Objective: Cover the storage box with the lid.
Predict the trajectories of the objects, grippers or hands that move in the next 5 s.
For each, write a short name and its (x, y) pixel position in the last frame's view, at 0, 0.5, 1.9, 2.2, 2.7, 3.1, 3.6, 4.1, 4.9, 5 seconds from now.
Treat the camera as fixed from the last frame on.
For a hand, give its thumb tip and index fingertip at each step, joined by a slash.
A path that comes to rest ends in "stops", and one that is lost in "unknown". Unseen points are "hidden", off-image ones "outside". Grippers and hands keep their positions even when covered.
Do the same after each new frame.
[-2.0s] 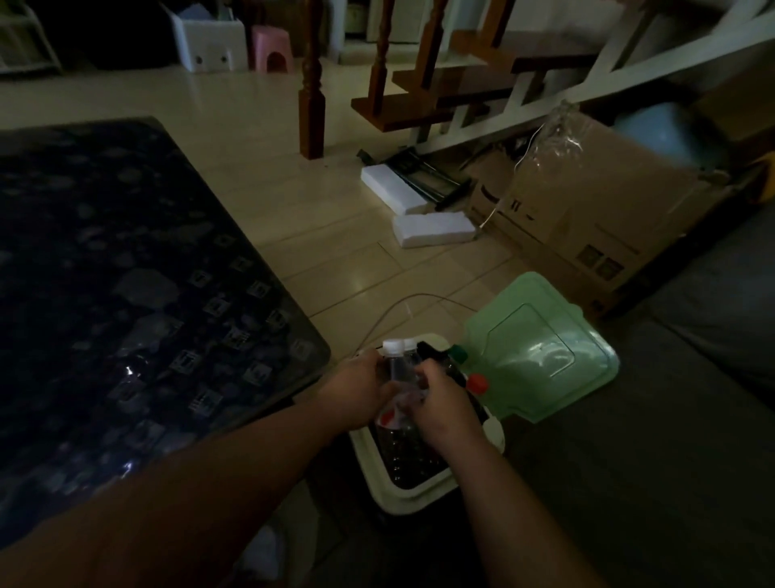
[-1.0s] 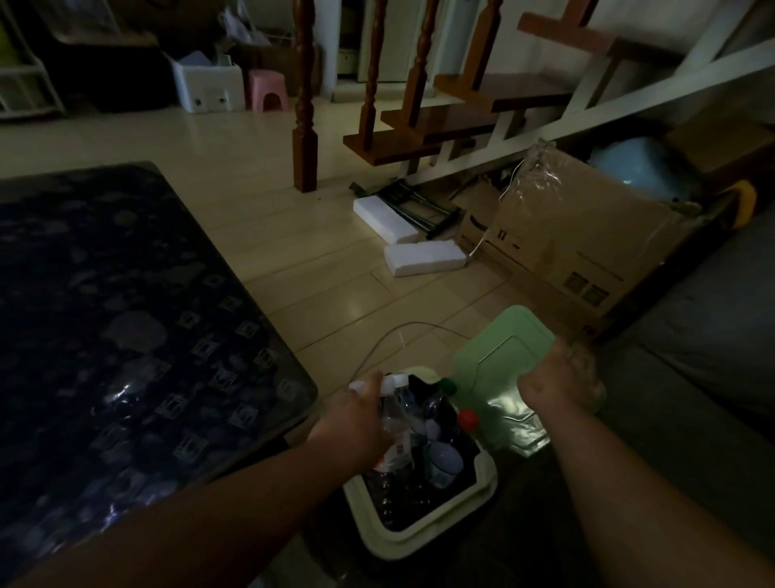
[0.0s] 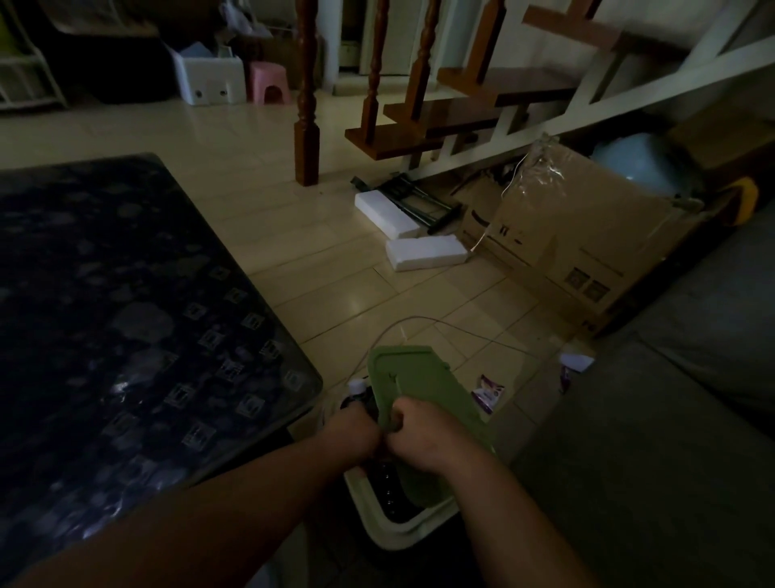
green plastic box lid: (426, 410) (420, 436) (426, 430) (439, 418) (435, 423) (427, 415) (432, 403) (433, 406) (433, 396) (431, 400)
clear bottle with white cap and red label: (379, 464) (373, 468) hidden hidden hidden hidden hidden hidden (402, 446) (402, 446)
left hand: (393, 433)/(388, 419) (373, 401)/(368, 395) (373, 384)/(356, 379) (405, 410)/(405, 368) (405, 421)/(414, 379) (391, 424)/(397, 385) (401, 402)/(397, 373) (391, 420)/(401, 384) (397, 416)/(403, 395) (400, 411)/(405, 386)
right hand: (383, 441)/(397, 432) (380, 416)/(382, 396) (370, 468)/(402, 380) (398, 477)/(409, 381) (414, 463)/(422, 386) (399, 451)/(406, 388) (417, 430)/(415, 411) (423, 454)/(419, 421) (448, 429)/(436, 419) (456, 426)/(440, 414)

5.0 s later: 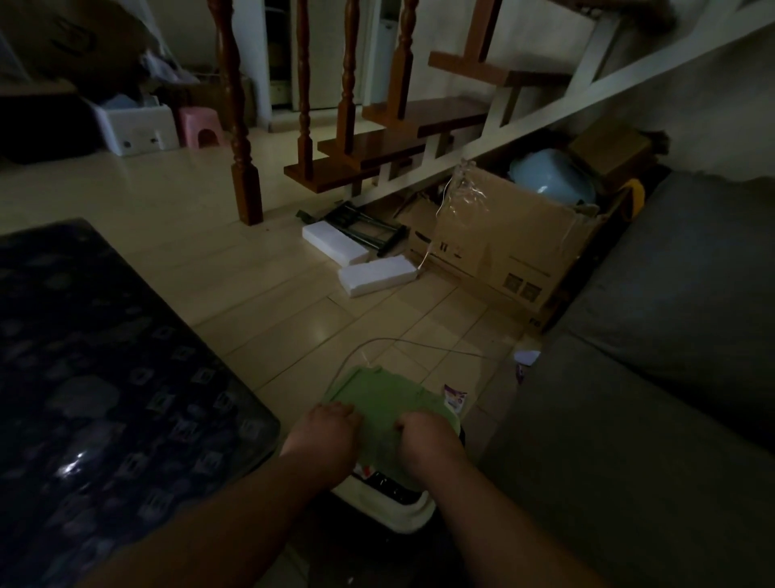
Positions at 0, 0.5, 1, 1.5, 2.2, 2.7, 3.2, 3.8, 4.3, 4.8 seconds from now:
green plastic box lid: (385, 422) (382, 431) (388, 424) (380, 374) (382, 367) (390, 364) (383, 361) (377, 359) (377, 401) (386, 439)
clear bottle with white cap and red label: (366, 472) (366, 472) (356, 470) (365, 457) (368, 458) (375, 466) (361, 452) (361, 447) hidden hidden
left hand: (358, 438)/(362, 413) (362, 405)/(354, 368) (316, 434)/(315, 440) (330, 433)/(334, 412) (390, 457)/(368, 410) (378, 453)/(373, 420) (336, 441)/(339, 438) (345, 428)/(342, 415) (342, 494)/(344, 476) (335, 468)/(349, 431)
right hand: (413, 442)/(399, 433) (398, 393)/(391, 371) (363, 481)/(370, 424) (386, 390)/(384, 388) (395, 379)/(387, 383) (398, 370)/(396, 374) (395, 371)/(391, 376) (388, 375)/(385, 378) (368, 450)/(375, 413) (369, 476)/(360, 462)

